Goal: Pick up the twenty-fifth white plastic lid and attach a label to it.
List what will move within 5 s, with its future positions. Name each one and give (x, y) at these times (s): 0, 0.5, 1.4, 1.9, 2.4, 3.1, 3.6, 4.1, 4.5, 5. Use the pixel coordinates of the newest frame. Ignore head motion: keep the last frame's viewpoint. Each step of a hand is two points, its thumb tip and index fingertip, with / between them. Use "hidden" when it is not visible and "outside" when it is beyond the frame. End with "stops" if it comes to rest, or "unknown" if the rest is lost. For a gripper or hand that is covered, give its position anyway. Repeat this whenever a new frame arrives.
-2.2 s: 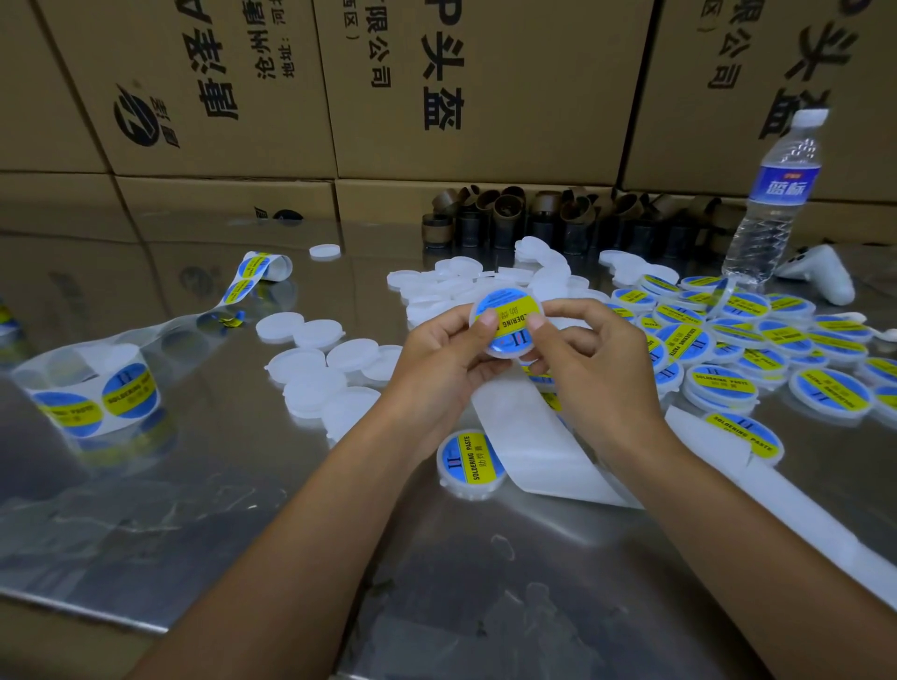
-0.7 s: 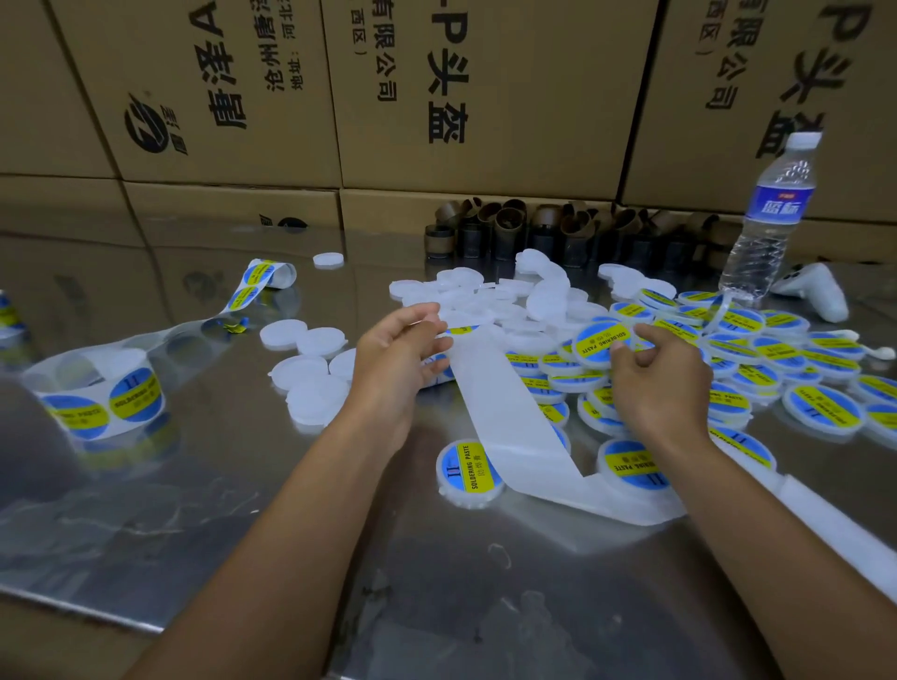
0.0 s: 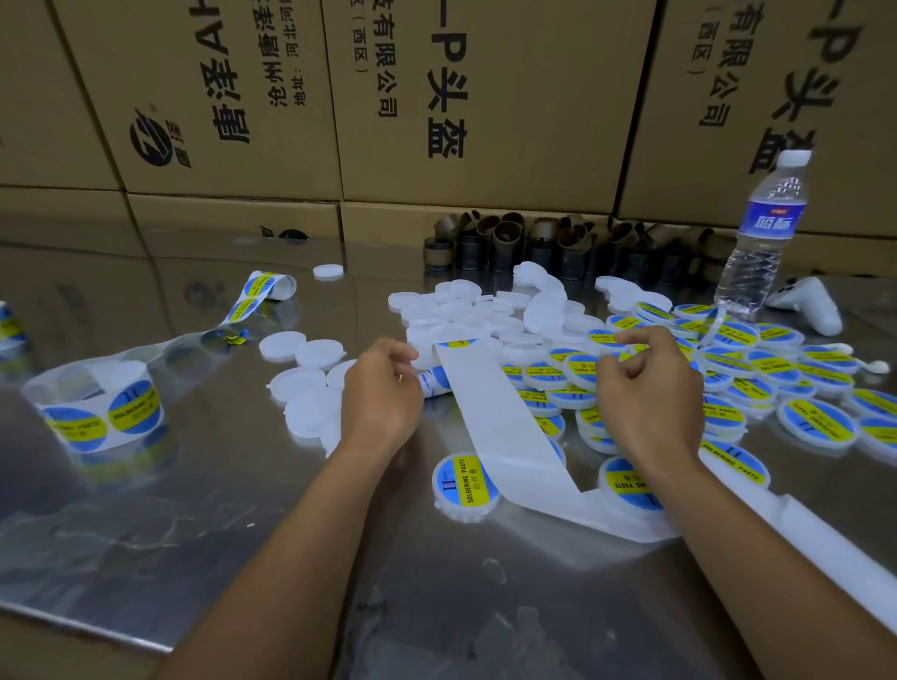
white plastic lid: hidden hidden (455, 329) (485, 354) (441, 363) (433, 399) (440, 397) (429, 377) (450, 393) (462, 400)
label strip with white backing: (505, 432) (505, 432) (505, 432) (505, 432) (505, 432) (528, 440) (514, 447) (535, 458) (532, 466) (544, 476)
round blue and yellow label: hidden hidden hidden hidden hidden hidden hidden (462, 346) (487, 369) (501, 385)
round blue and yellow label: hidden hidden hidden hidden hidden hidden hidden (431, 309) (463, 330) (493, 349)
left hand: (396, 371)/(417, 355) (400, 394)/(402, 368) (429, 325)/(447, 305) (468, 321)/(500, 321) (450, 333)/(464, 319) (440, 364)/(451, 360) (433, 334)/(483, 348) (448, 336)/(449, 316) (476, 339)/(479, 337) (481, 334)/(509, 362)
right hand: (613, 356)/(614, 334) (602, 354)/(600, 334) (522, 351)/(507, 331) (502, 359)/(509, 359) (505, 383)/(515, 360) (529, 369)/(521, 337) (508, 383)/(510, 360) (522, 393)/(515, 396) (522, 371)/(511, 353) (506, 374)/(515, 344)

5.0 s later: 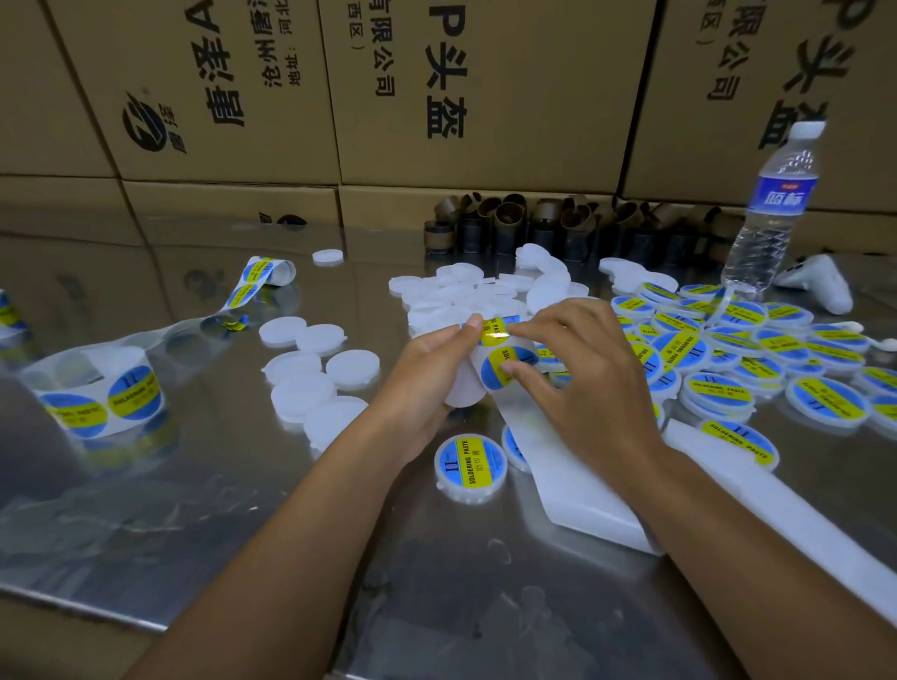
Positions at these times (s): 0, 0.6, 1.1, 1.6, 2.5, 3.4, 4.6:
white plastic lid: (465, 381) (463, 385) (439, 371) (422, 360) (456, 350) (478, 357) (488, 361)
label strip with white backing: (549, 456) (549, 458) (533, 452) (514, 444) (517, 462) stops
round blue and yellow label: (505, 366) (502, 366) (499, 362) (549, 317) (481, 350) (479, 356) (488, 361)
round blue and yellow label: (496, 329) (487, 328) (480, 327) (464, 323) hidden hidden hidden
left hand: (484, 314)/(513, 343) (490, 322)/(503, 354) (468, 320)/(467, 339) (446, 301)/(447, 326) (413, 277)/(480, 311) (456, 285)/(513, 316) (507, 332)/(531, 309)
right hand: (510, 355)/(518, 324) (510, 351)/(516, 345) (526, 362)/(516, 357) (569, 322)/(567, 319) (511, 335)/(498, 353) (487, 351)/(495, 362) (494, 344)/(518, 366)

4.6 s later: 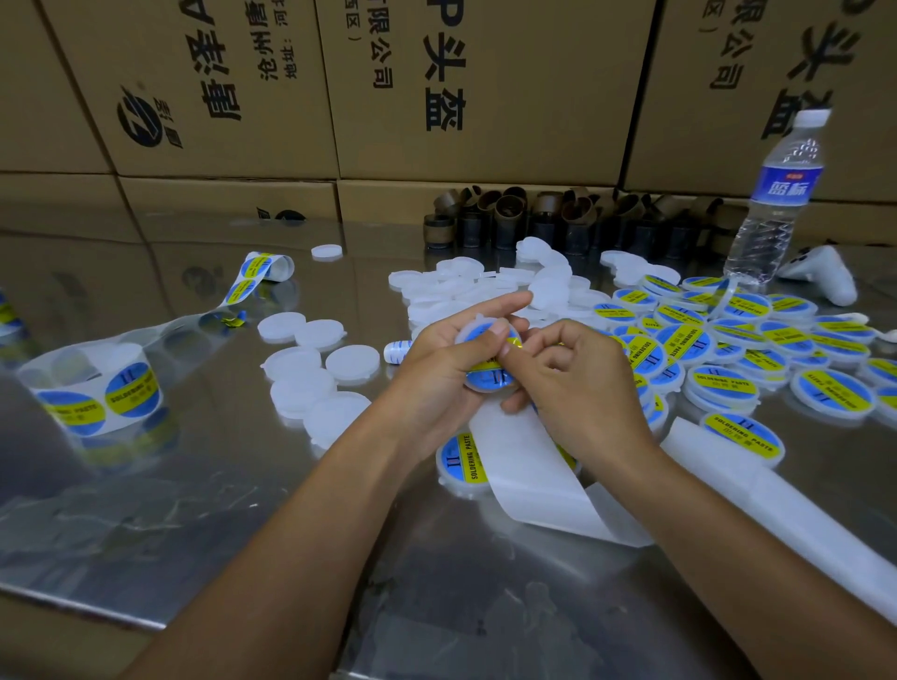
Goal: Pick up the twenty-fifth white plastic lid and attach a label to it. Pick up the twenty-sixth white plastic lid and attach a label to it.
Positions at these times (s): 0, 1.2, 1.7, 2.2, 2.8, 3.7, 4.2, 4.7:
white plastic lid: (489, 355) (505, 332) (511, 326) (510, 328) (607, 331) (602, 338) stops
white plastic lid: (352, 363) (352, 363) (352, 363) (352, 363) (352, 363) (352, 363) (382, 353) (389, 306)
round blue and yellow label: (489, 355) (505, 332) (511, 325) (510, 326) (607, 329) (602, 337) stops
left hand: (509, 326)/(533, 301) (490, 308)/(516, 318) (522, 346)/(517, 318) (490, 316)/(510, 313) (413, 318)/(423, 303) (370, 361)/(367, 346) (383, 356)/(362, 340) (395, 317)/(366, 290)
right hand: (495, 338)/(520, 360) (496, 338)/(508, 337) (532, 319)/(529, 318) (533, 316)/(534, 320) (633, 321)/(639, 305) (618, 336)/(617, 315) (608, 338)/(607, 315) (587, 332)/(582, 312)

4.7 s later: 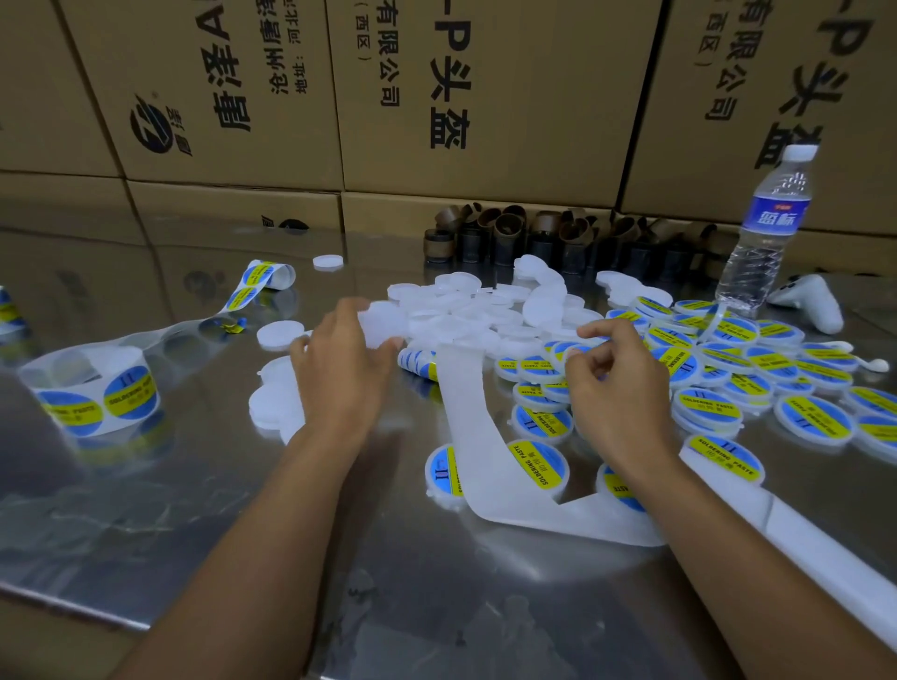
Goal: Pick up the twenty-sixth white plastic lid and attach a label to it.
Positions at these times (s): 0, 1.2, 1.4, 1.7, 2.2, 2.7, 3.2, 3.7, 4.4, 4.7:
white plastic lid: (383, 324) (417, 349) (407, 356) (410, 364) (440, 395) (421, 374) (415, 351) (443, 361) (433, 381) (432, 380)
label strip with white backing: (479, 446) (479, 446) (479, 446) (485, 444) (525, 448) (531, 473) (513, 475) (512, 491) stops
round blue and yellow label: hidden hidden hidden hidden hidden (455, 324) (463, 345) (490, 362) (486, 372) (488, 376)
left hand: (392, 330)/(364, 303) (429, 317)/(435, 292) (418, 328)/(423, 304) (420, 337)/(425, 318) (437, 336)/(480, 359) (450, 325)/(456, 314) (470, 345)/(452, 293) (505, 370)/(503, 329) (477, 334)/(479, 329) (475, 338)/(471, 328)
right hand: (576, 352)/(572, 333) (487, 364)/(497, 357) (486, 349)/(471, 329) (513, 334)/(477, 338) (509, 333)/(513, 323) (488, 388)/(495, 374) (517, 358)/(502, 339) (511, 360)/(504, 333) (502, 366)/(497, 354) (506, 369)/(502, 365)

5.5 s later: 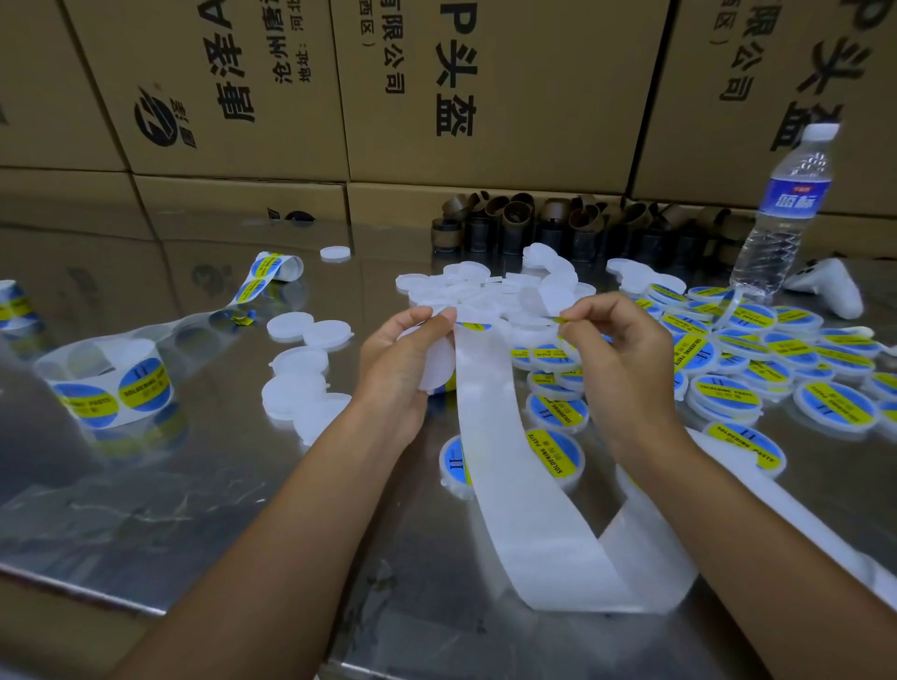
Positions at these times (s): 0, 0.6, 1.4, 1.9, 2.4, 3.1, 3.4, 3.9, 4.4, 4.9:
white plastic lid: (430, 359) (438, 342) (464, 351) (478, 354) (479, 355) (491, 358) (493, 359) (490, 358) (487, 352) (504, 333)
label strip with white backing: (507, 470) (530, 484) stops
round blue and yellow label: (544, 308) (522, 314) (474, 350) (481, 354) (481, 353) (491, 358) (493, 359) (490, 358) (487, 352) (504, 333)
left hand: (454, 310)/(434, 313) (422, 272)/(449, 287) (425, 274)/(490, 296) (448, 276)/(508, 301) (505, 333)/(516, 300) (511, 329)/(530, 295) (510, 324)/(534, 298) (504, 321)/(533, 293) (495, 310)/(520, 281) (512, 325)/(513, 299)
right hand: (563, 325)/(563, 320) (532, 335)/(540, 330) (488, 350)/(491, 355) (491, 348)/(498, 353) (493, 348)/(500, 357) (497, 345)/(524, 363) (499, 339)/(533, 364) (505, 328)/(502, 357) (482, 358)/(487, 347) (519, 322)/(510, 339)

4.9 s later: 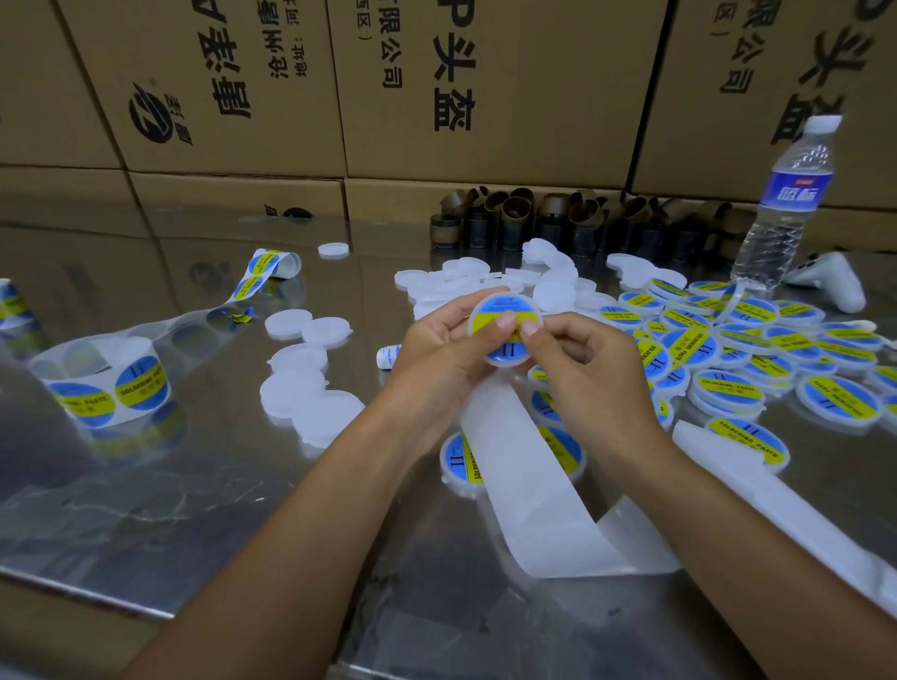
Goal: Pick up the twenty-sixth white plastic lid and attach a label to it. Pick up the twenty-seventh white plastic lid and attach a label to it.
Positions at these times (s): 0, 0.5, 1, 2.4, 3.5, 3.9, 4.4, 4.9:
white plastic lid: (505, 328) (521, 322) (548, 302) (607, 346) stops
white plastic lid: (328, 416) (328, 416) (328, 416) (328, 416) (349, 401) (398, 330) (379, 322) (377, 327)
round blue and yellow label: (505, 328) (521, 322) (548, 301) (607, 345) stops
left hand: (513, 320)/(514, 294) (502, 311)/(517, 303) (475, 305)/(492, 296) (359, 258)/(367, 257) (326, 279)/(329, 272) (368, 271)/(404, 294) (398, 301)/(406, 278) (387, 295)/(398, 283)
right hand: (520, 317)/(511, 334) (547, 305)/(541, 320) (557, 311)/(562, 285) (364, 385)/(351, 378) (374, 407)/(366, 414) (425, 322)/(412, 326) (497, 307)/(481, 302) (471, 348)/(462, 340)

